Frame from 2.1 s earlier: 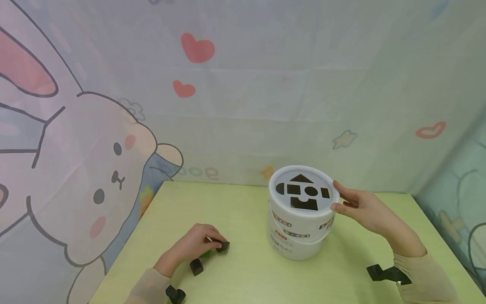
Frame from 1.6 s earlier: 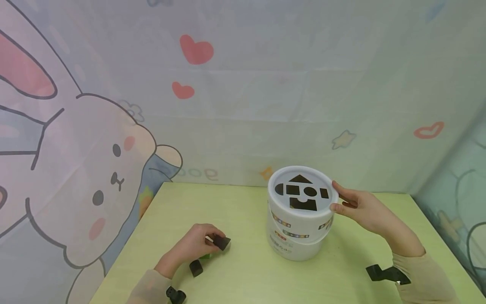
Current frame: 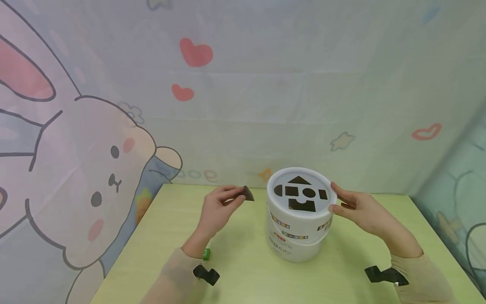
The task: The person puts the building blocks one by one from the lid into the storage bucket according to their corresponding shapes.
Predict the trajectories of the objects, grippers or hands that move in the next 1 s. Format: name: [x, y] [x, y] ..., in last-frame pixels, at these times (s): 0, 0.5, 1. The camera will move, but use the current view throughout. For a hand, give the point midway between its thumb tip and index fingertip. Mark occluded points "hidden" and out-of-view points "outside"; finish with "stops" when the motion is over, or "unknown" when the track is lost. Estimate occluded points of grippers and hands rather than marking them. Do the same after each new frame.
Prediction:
dark brown triangular block: [248, 193] [253, 185] [283, 182]
left hand: [243, 192] [248, 183] [273, 178]

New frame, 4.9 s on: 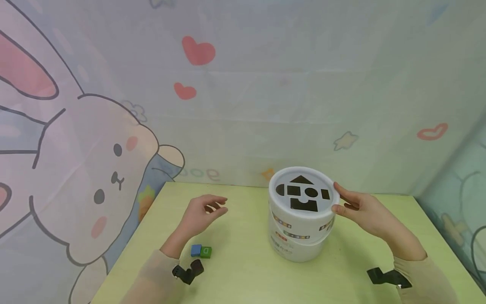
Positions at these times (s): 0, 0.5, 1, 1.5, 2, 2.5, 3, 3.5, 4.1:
blue block: [196, 250] [196, 250] [196, 249] [196, 250] [195, 250] [195, 244] [213, 221] [245, 196] [289, 187]
left hand: [227, 202] [204, 232] [200, 240] [199, 243] [198, 245] [198, 236] [215, 216] [244, 193] [283, 185]

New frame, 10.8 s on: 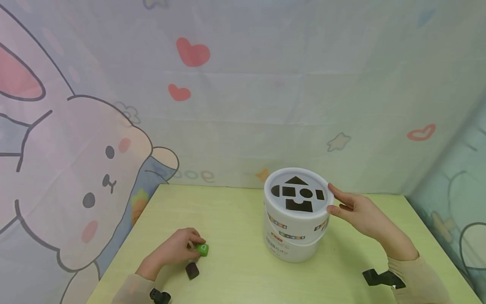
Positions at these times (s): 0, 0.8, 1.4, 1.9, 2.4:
green block: [203, 250] [206, 238] [209, 231] [224, 216] [267, 192]
left hand: [204, 242] [207, 232] [211, 225] [224, 211] [263, 189]

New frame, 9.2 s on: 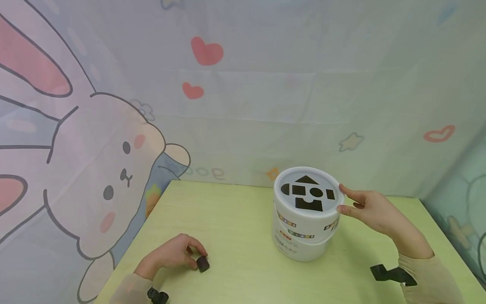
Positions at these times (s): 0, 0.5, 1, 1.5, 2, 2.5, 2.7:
dark brown cylindrical block: [203, 263] [203, 264] [205, 264] [209, 256] [234, 217] [271, 194] [288, 188]
left hand: [203, 255] [204, 255] [205, 255] [211, 247] [234, 213] [269, 190] [285, 186]

